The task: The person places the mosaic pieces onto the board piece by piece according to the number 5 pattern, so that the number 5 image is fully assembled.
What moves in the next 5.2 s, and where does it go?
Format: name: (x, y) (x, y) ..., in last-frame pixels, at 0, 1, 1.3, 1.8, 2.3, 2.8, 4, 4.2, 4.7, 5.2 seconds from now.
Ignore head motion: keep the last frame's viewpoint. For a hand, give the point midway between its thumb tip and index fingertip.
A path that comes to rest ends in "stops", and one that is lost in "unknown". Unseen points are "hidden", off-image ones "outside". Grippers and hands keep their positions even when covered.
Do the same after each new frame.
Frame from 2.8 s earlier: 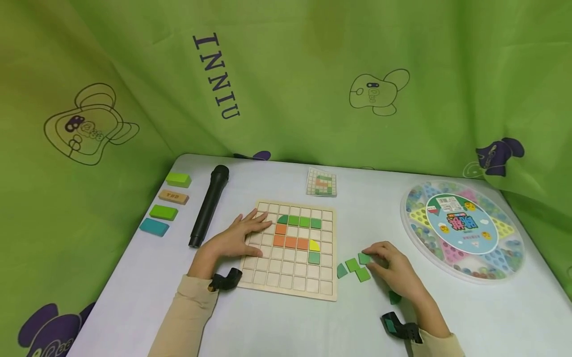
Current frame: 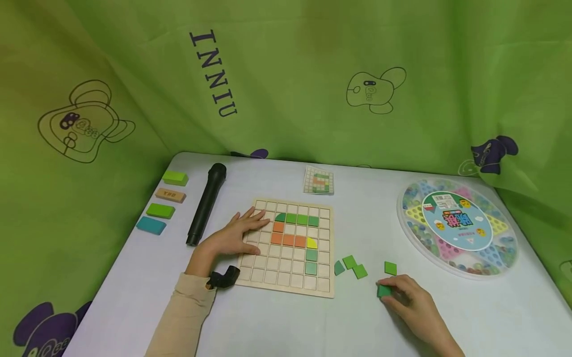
dark green quarter-circle tile: (383, 291) (311, 282) stops
bright green square tile: (360, 271) (360, 271) (360, 271) (360, 271) (360, 271) (361, 272) (298, 280) stops
right hand: (381, 293) (307, 285) (306, 285) (310, 283) (356, 271) (361, 276) (295, 284) (296, 283) (342, 263) (353, 267)

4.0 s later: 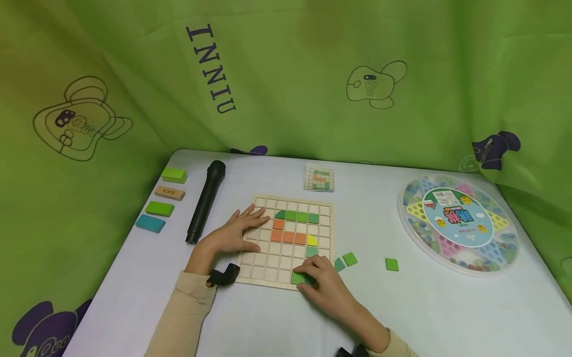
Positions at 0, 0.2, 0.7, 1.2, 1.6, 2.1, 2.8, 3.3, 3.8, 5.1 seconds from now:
bright green square tile: (349, 259) (349, 259) (349, 259) (349, 262) (339, 261) (290, 277) (284, 276) stops
sea-green quarter-circle tile: (339, 264) (339, 264) (339, 264) (339, 264) (339, 264) (339, 264) (339, 264) (339, 264) (340, 266) (286, 275)
right hand: (294, 282) (296, 280) (342, 261) (353, 264) (342, 265) (294, 280) (285, 280) (327, 269) (338, 269) (285, 278)

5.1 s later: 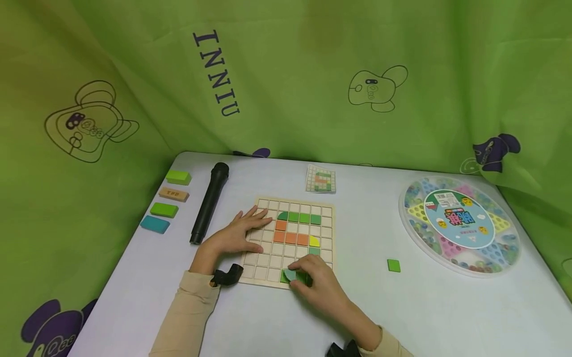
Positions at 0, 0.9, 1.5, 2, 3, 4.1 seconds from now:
sea-green quarter-circle tile: (290, 275) (275, 275) stops
bright green square tile: (393, 266) (393, 266) (393, 266) (393, 266) (391, 262) (277, 260)
right hand: (288, 278) (272, 278) (271, 278) (283, 271) (391, 265) (274, 263)

